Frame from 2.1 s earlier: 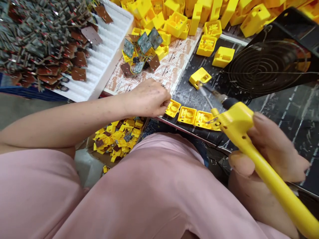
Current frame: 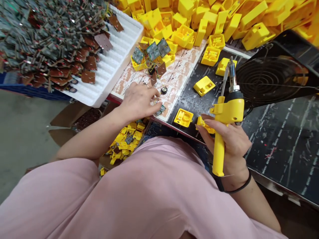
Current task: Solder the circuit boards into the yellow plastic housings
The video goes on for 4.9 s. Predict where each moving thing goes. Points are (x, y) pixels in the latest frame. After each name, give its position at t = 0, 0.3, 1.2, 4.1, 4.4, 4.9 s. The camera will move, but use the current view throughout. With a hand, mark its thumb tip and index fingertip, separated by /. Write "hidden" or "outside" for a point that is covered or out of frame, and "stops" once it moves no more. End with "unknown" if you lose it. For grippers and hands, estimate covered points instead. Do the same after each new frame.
yellow soldering gun: (222, 126) (209, 121) (262, 163) (240, 165) (236, 165) (239, 169)
small circuit board with buzzer: (160, 109) (156, 109) (162, 117) hidden hidden hidden
left hand: (157, 101)/(154, 99) (154, 103)/(156, 104) (167, 109)/(167, 112) (169, 112)/(164, 114) stops
right hand: (198, 124)/(202, 123) (188, 126)/(192, 117) (229, 151)/(254, 121) (210, 152)/(216, 150) (205, 149)/(214, 152) (212, 154)/(216, 156)

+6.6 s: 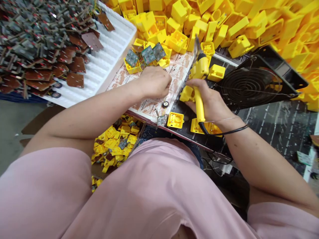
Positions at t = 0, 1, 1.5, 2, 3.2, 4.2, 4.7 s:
yellow soldering gun: (198, 86) (206, 87) (205, 95) (262, 140) (220, 143) (231, 144) (231, 144)
yellow plastic housing: (187, 94) (189, 97) (190, 101) (179, 104) (179, 105) (176, 105) (176, 105)
left hand: (166, 88)/(166, 88) (163, 96)/(164, 97) (167, 99)/(168, 100) (170, 98)/(171, 98) (172, 97)/(172, 99) (168, 100)/(168, 102) (168, 101)/(163, 103)
right hand: (186, 102)/(184, 86) (181, 107)/(190, 86) (186, 109)/(191, 92) (254, 140)/(289, 104) (199, 130)/(206, 133) (206, 130)/(220, 117) (205, 130)/(211, 123)

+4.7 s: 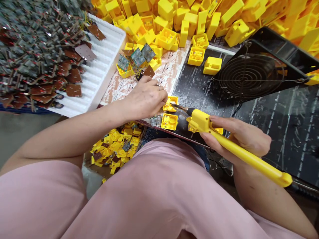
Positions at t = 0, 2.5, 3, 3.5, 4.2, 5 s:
yellow soldering gun: (227, 143) (212, 123) (199, 108) (194, 111) (252, 149) (240, 161)
yellow plastic housing: (192, 126) (195, 124) (183, 113) (179, 116) stops
small circuit board with buzzer: (148, 52) (148, 52) (140, 48) hidden hidden hidden
right hand: (200, 128)/(203, 120) (196, 129)/(197, 123) (179, 120)/(184, 108) (176, 122)/(179, 110) (227, 139)/(261, 109) (212, 147)/(216, 148)

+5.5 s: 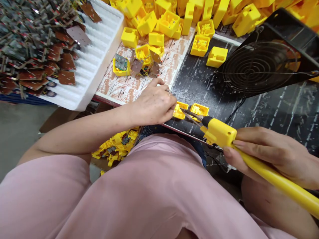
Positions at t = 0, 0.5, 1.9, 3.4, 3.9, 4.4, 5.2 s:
yellow soldering gun: (247, 159) (245, 148) (262, 144) (172, 55) (199, 47) (199, 51) (236, 26)
yellow plastic housing: hidden hidden hidden hidden (156, 97) (155, 102) (165, 118)
yellow plastic housing: (121, 67) (121, 67) (121, 67) (121, 67) (121, 67) (121, 67) (138, 97)
small circuit board with buzzer: hidden hidden hidden (128, 5) (101, 8) (126, 47) (126, 47)
small circuit board with buzzer: hidden hidden hidden hidden (181, 72) (180, 72) (195, 65)
left hand: (170, 107)/(166, 111) (168, 102)/(168, 103) (173, 100)/(169, 103) (147, 27)/(152, 24) (122, 9)/(124, 14) (148, 106)/(155, 101) (151, 86)/(149, 83)
right hand: (221, 151)/(221, 150) (218, 133)/(235, 117) (220, 135)/(236, 114) (152, 75)/(159, 54) (177, 69)/(182, 47) (178, 71)/(181, 51) (194, 62)/(206, 30)

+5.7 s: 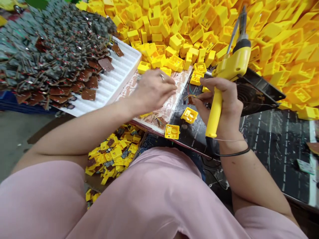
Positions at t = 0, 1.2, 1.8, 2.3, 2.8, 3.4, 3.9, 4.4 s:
yellow soldering gun: (222, 86) (264, 149) (226, 155) (232, 152) (237, 151) (237, 151) (239, 152) (235, 157)
yellow plastic housing: (189, 116) (180, 118) stops
left hand: (173, 88)/(172, 89) (173, 111)/(175, 111) (173, 112)/(172, 112) (172, 112)/(172, 112) (173, 110)/(174, 110) (173, 112)/(173, 113) (172, 112)/(173, 113) (174, 115)/(171, 116)
right hand: (192, 99)/(203, 84) (263, 160)/(272, 120) (203, 138)/(214, 143) (206, 136)/(216, 142) (213, 134)/(222, 126) (213, 138)/(230, 124) (217, 139)/(234, 126) (211, 143)/(220, 137)

